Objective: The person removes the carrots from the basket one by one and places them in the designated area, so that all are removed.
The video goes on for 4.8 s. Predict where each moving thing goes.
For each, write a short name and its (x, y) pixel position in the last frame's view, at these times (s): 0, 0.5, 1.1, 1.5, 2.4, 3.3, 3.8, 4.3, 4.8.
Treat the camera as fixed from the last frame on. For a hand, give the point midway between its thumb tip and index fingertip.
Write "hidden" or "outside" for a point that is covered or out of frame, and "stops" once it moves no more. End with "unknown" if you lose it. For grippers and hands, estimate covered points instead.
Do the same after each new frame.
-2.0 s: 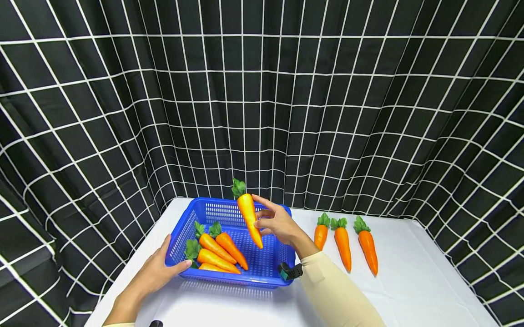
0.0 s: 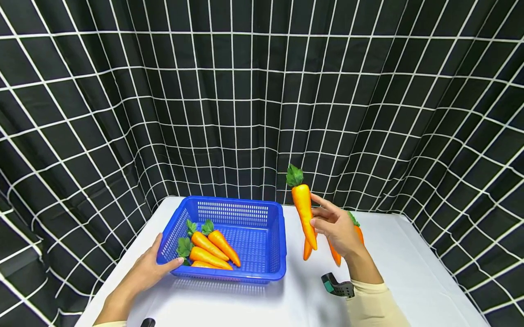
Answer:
orange carrot with green leaves: (305, 210) (326, 208) (345, 209) (354, 208) (372, 213) (380, 229) (378, 238) stops
right hand: (315, 208) (336, 206) (356, 206) (364, 206) (382, 212) (388, 232) (389, 241) stops

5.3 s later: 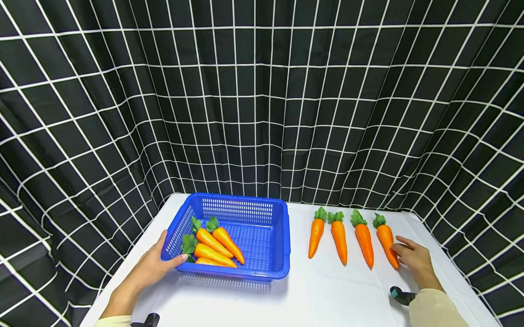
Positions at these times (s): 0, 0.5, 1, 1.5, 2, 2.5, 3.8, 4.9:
right hand: (401, 242) (403, 238) (398, 226) (387, 213) (370, 207) (349, 203) (293, 188) (255, 184)

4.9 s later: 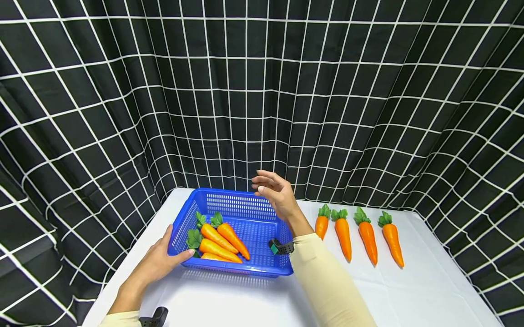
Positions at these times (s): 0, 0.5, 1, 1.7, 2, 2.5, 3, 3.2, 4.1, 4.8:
right hand: (264, 181) (255, 188) (241, 199) (228, 224) (227, 230) (226, 236) (229, 234) (230, 233) stops

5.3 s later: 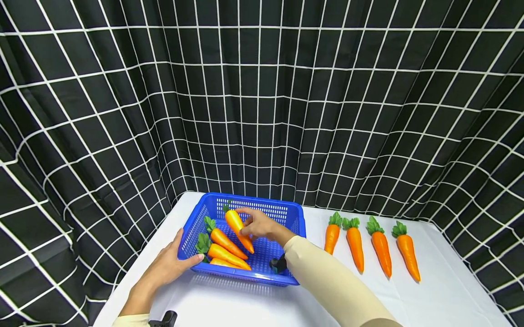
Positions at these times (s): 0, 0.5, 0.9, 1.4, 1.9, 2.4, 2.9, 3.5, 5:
orange carrot with green leaves: (237, 226) (246, 214) (255, 214) (273, 221) (298, 225) (321, 238) (333, 254) (339, 268) (338, 302)
right hand: (240, 224) (251, 210) (262, 211) (281, 223) (306, 229) (330, 244) (341, 258) (347, 272) (348, 304)

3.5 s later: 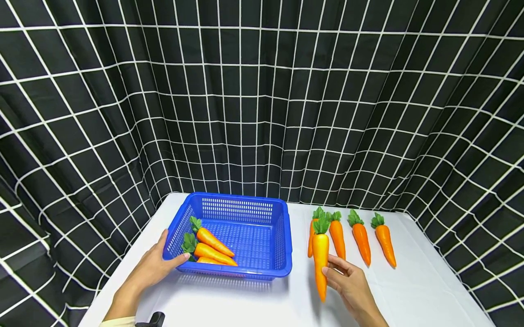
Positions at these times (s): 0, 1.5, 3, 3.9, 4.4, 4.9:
orange carrot with green leaves: (321, 259) (323, 292) (323, 294) (318, 295) stops
right hand: (329, 262) (331, 293) (331, 293) (327, 261) (306, 236) (276, 214)

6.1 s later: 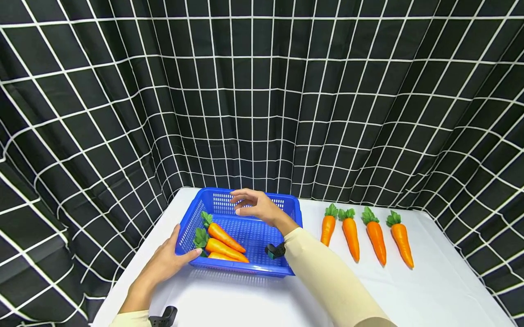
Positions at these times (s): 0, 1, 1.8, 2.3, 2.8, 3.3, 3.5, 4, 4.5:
orange carrot with green leaves: (221, 235) (221, 235) (220, 236) (222, 237) (221, 232) (223, 226) (226, 221) (237, 211) (246, 207)
right hand: (239, 204) (223, 221) (219, 230) (223, 236) (222, 232) (224, 223) (227, 218) (239, 205) (250, 200)

